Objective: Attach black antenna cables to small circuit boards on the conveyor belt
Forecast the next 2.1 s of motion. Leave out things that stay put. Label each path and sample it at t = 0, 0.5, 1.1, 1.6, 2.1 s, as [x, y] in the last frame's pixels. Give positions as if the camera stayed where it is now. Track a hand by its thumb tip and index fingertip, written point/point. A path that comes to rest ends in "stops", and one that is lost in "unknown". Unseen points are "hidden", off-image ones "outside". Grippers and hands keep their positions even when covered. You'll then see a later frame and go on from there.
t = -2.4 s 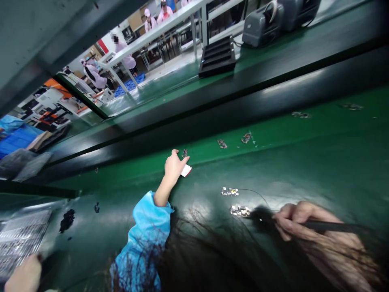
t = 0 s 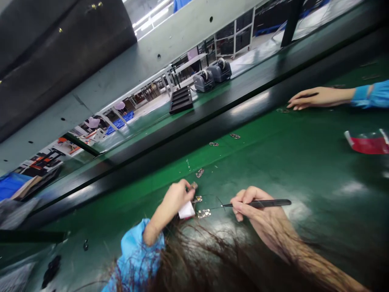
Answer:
black tweezers: [258, 204] [260, 227] [262, 254] stops
white and red sticker sheet: [187, 211] outside hidden hidden hidden
small circuit board with cable: [191, 188] [226, 247] [238, 257] [237, 257] [235, 256]
left hand: [193, 192]/[191, 191] [220, 273]/[223, 270] outside outside [230, 291]/[234, 287]

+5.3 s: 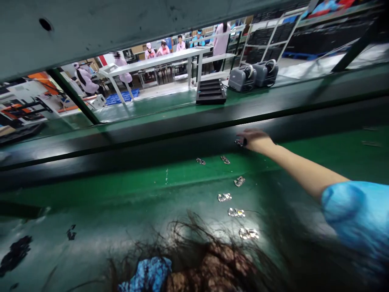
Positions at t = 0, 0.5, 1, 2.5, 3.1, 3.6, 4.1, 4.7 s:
black tweezers: [245, 142] [255, 176] [272, 235] outside outside outside outside outside
small circuit board with cable: [239, 143] [238, 147] [237, 153] stops
small circuit board with cable: [226, 160] [223, 162] [247, 227] [284, 267] stops
right hand: [231, 142]/[232, 137] [216, 164]/[213, 158] [254, 216]/[253, 218] outside outside outside outside outside

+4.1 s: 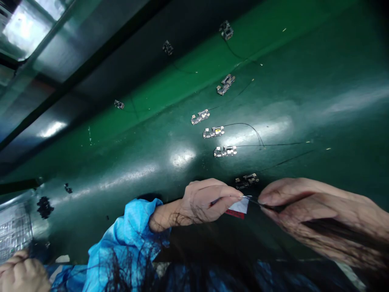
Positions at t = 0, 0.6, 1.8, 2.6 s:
black tweezers: [316, 222] [316, 222] [328, 195] [319, 195]
white and red sticker sheet: [238, 207] [238, 207] [250, 212] [243, 214]
left hand: [238, 196]/[248, 206] [236, 195]/[242, 199] [240, 207]/[243, 209] [236, 202]/[237, 207]
right hand: [265, 217]/[275, 228] [315, 219]/[282, 228] [258, 183]/[277, 196] [254, 181]/[272, 195]

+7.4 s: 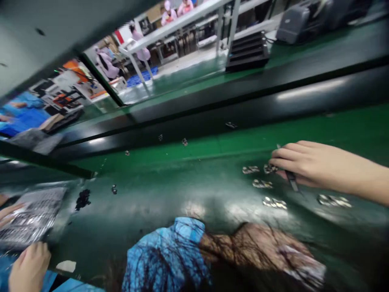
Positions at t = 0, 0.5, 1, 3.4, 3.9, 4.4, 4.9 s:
black tweezers: hidden [345, 255] [387, 287] [373, 262] [373, 264] [378, 272] outside
white and red sticker sheet: hidden [302, 274] [303, 254] hidden hidden outside outside
small circuit board with cable: hidden [293, 229] [305, 225] [305, 225] [305, 225] [305, 225] [290, 255]

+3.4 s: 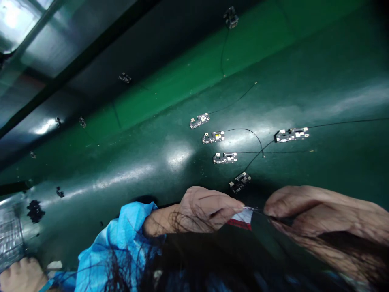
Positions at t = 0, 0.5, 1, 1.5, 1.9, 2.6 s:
black tweezers: [292, 221] [291, 221] [293, 223] [318, 186] [311, 188] [307, 190]
right hand: [290, 214]/[294, 247] [287, 215]/[295, 247] [289, 218]/[293, 249] [250, 183]/[272, 193] [247, 181]/[265, 193] [247, 180]/[265, 196]

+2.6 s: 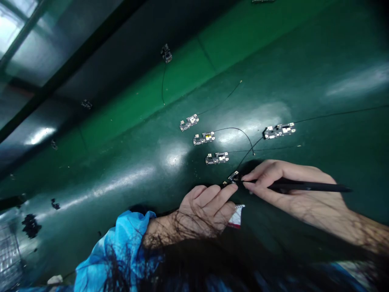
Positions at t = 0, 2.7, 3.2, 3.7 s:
black tweezers: [296, 187] [223, 77] [193, 61] hidden
white and red sticker sheet: [236, 216] hidden [236, 172] [235, 167]
right hand: [239, 180]/[258, 195] [171, 85]/[195, 97] [162, 74]/[170, 75] [161, 47]/[166, 35]

